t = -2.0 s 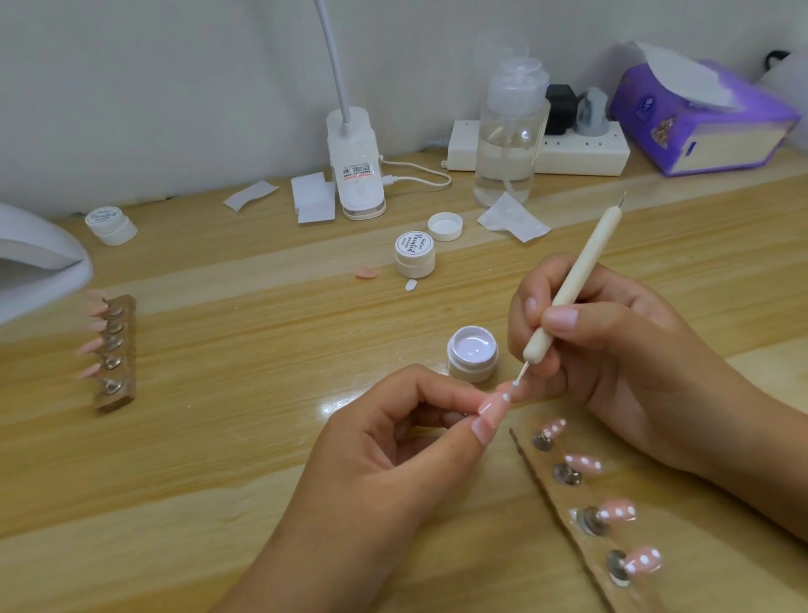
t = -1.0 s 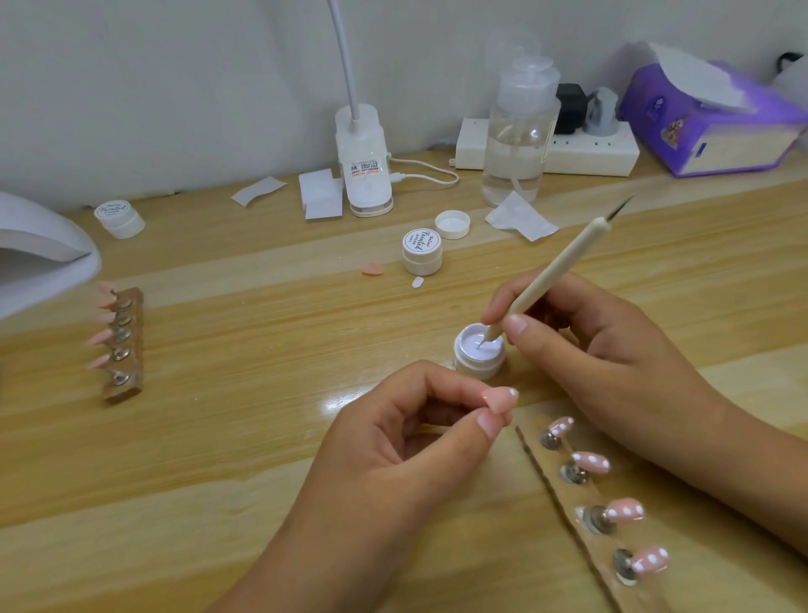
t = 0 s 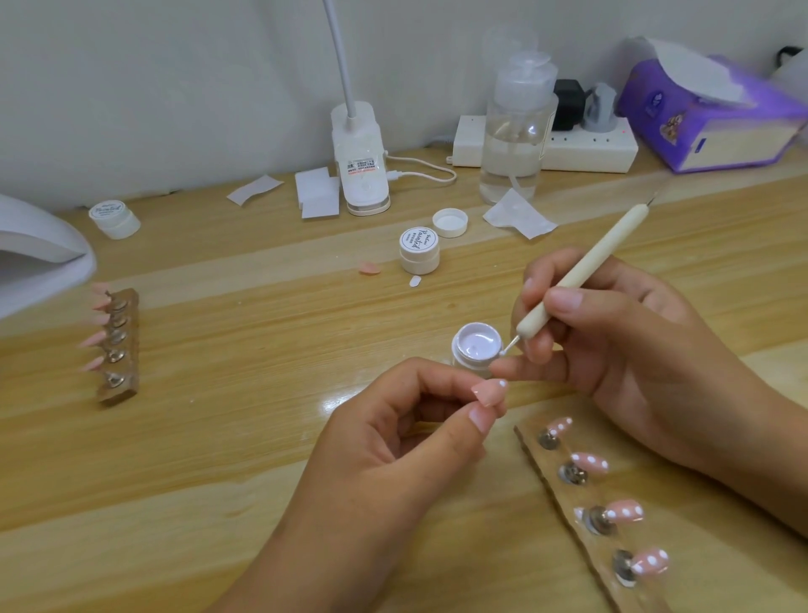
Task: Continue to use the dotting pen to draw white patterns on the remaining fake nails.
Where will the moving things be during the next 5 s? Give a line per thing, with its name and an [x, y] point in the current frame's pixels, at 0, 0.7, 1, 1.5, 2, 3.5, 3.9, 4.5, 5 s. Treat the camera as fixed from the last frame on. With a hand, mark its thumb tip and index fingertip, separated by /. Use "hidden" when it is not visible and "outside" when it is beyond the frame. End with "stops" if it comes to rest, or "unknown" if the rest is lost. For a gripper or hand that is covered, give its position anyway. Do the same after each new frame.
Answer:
cream dotting pen: [582, 272] [575, 283] [577, 284] [579, 285] [577, 288] [601, 263] [580, 266] [555, 280] [625, 239]
left hand: [509, 429]/[509, 410] [507, 431]/[509, 413] [510, 432]/[510, 414] [509, 433]/[508, 415] [509, 430]/[511, 417] [521, 437]/[513, 420] [521, 441]/[514, 420] [524, 442]/[515, 422] [517, 437]/[512, 414]
right hand: [549, 306]/[533, 303] [542, 329]/[534, 328] [540, 332]/[532, 329] [539, 331]/[531, 327] [538, 335]/[530, 331] [552, 306]/[549, 295] [523, 296]/[503, 308] [498, 314]/[490, 330] [562, 264]/[545, 256]

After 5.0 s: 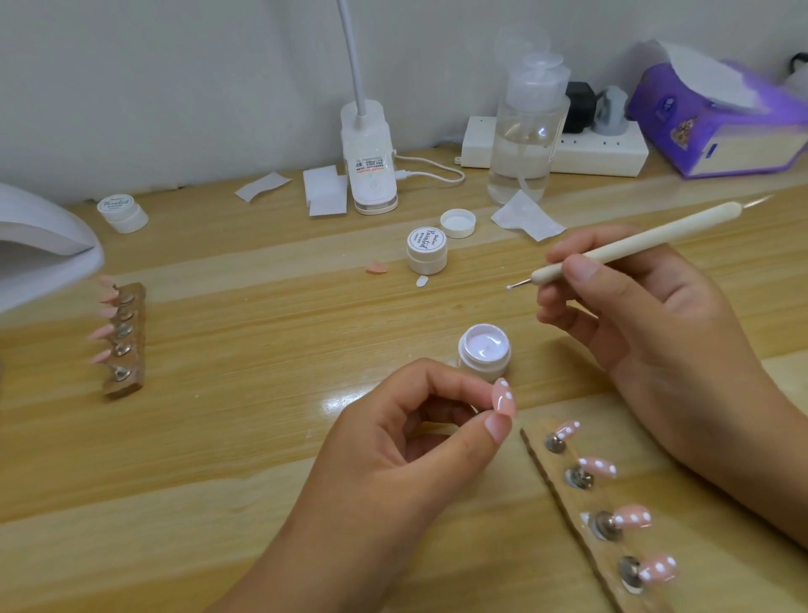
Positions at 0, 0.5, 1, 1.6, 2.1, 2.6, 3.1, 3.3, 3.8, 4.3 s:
cream dotting pen: [638, 243] [596, 278] [588, 293] [584, 298] stops
left hand: [527, 439]/[520, 417] [518, 428]/[515, 412] stops
right hand: [573, 267]/[556, 259] [562, 320]/[553, 316] [557, 337]/[550, 331] [549, 344]/[546, 341] [546, 345]/[548, 337] [543, 347]/[546, 340] [540, 355]/[545, 342] [557, 346]/[540, 335] [546, 353]/[542, 338] [547, 345]/[547, 340]

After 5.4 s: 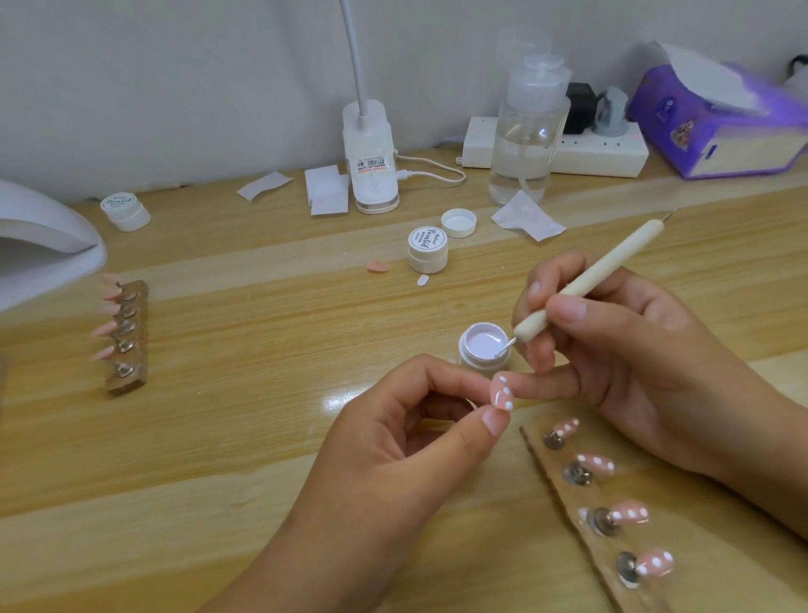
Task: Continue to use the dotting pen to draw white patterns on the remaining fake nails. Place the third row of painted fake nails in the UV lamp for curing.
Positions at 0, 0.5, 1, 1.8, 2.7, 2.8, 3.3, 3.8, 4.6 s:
cream dotting pen: [590, 279] [592, 257] [581, 249] [585, 230] [633, 330] [647, 353] [605, 352] stops
polka-dot fake nail on stand: [501, 393] [512, 399] [533, 425] outside outside outside outside outside outside
strip of polka-dot fake nails: [595, 517] [595, 517] [595, 517] [595, 517] [595, 517] [595, 517] outside outside outside
left hand: [518, 429]/[516, 412] [530, 437]/[525, 414] [556, 463]/[531, 436] outside outside outside unknown
right hand: [567, 318]/[539, 307] [562, 273]/[553, 263] [559, 268]/[544, 256] [576, 251]/[561, 241] [663, 348]/[611, 305] [666, 357]/[608, 311] unknown

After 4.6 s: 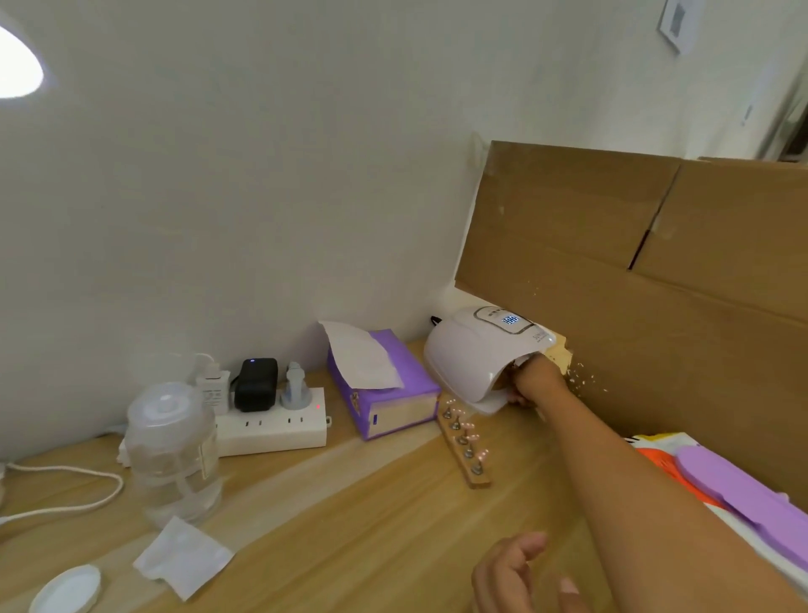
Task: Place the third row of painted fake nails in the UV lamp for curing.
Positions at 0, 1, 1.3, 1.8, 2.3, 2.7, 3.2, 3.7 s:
wooden strip of painted nails: [499, 384] [499, 384] [499, 387] [530, 387] [531, 388] [531, 383] [531, 379] [552, 372]
left hand: [599, 601]/[567, 527] [573, 591]/[566, 544] [575, 588]/[573, 546] [602, 596]/[588, 552] [557, 570]/[538, 532] [538, 550]/[521, 516] [525, 526]/[529, 520] [527, 548]/[545, 538]
right hand: [521, 378]/[515, 387] [535, 396]/[525, 402] [492, 387]/[507, 376] [522, 401]/[537, 408] [504, 393]/[526, 417] [507, 390]/[517, 423] [521, 396]/[511, 415] [528, 418]/[512, 405]

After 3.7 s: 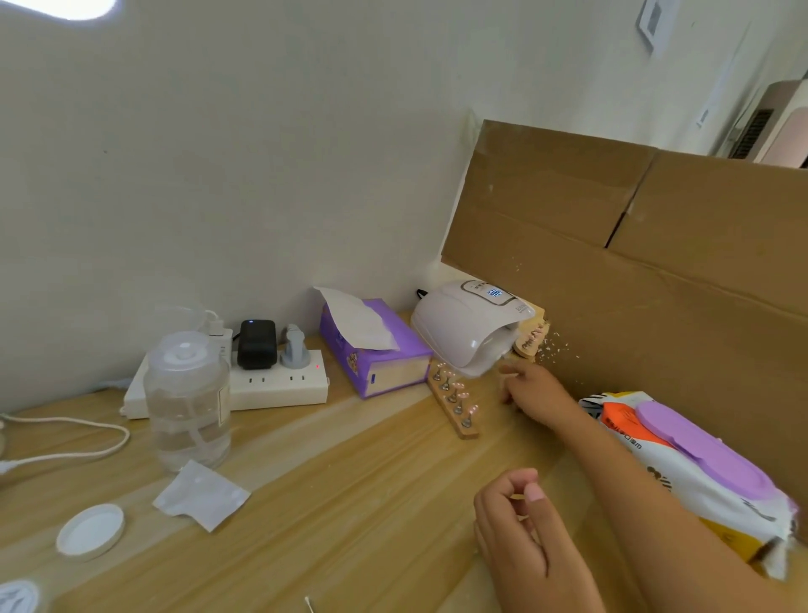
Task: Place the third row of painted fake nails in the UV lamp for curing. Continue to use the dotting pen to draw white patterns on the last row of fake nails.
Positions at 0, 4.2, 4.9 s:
cream dotting pen: [309, 607] outside outside
right hand: [509, 381]/[494, 370] [363, 604]/[342, 508] [204, 531]/[166, 495]

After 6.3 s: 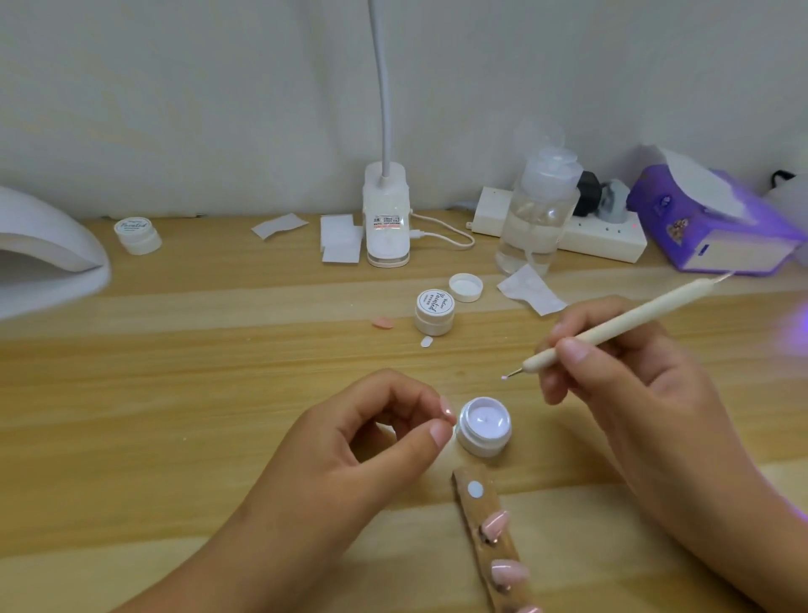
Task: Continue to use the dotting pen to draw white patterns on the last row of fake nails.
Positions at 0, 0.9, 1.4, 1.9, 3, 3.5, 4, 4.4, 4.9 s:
cream dotting pen: [620, 325] [648, 451] [661, 451] [666, 454] [660, 455] [656, 454] [655, 455] [654, 455] [665, 405]
small pink fake nail on stand: [447, 412] [486, 463] [499, 459] [506, 465] [511, 472] [512, 473] [511, 473] [511, 474] [502, 457]
left hand: [454, 448]/[456, 429] [486, 494]/[497, 480] [507, 494]/[514, 469] [509, 503]/[517, 485] [513, 509]/[516, 489] [516, 510]/[520, 488] [518, 509]/[520, 488] [518, 513]/[517, 484] [511, 499]/[513, 474]
right hand: [560, 362]/[559, 351] [560, 480]/[582, 465] [570, 441]/[599, 448] [568, 432]/[606, 459] [559, 442]/[600, 459] [554, 447]/[598, 461] [557, 436]/[597, 461] [560, 439]/[601, 465] [580, 382]/[555, 353]

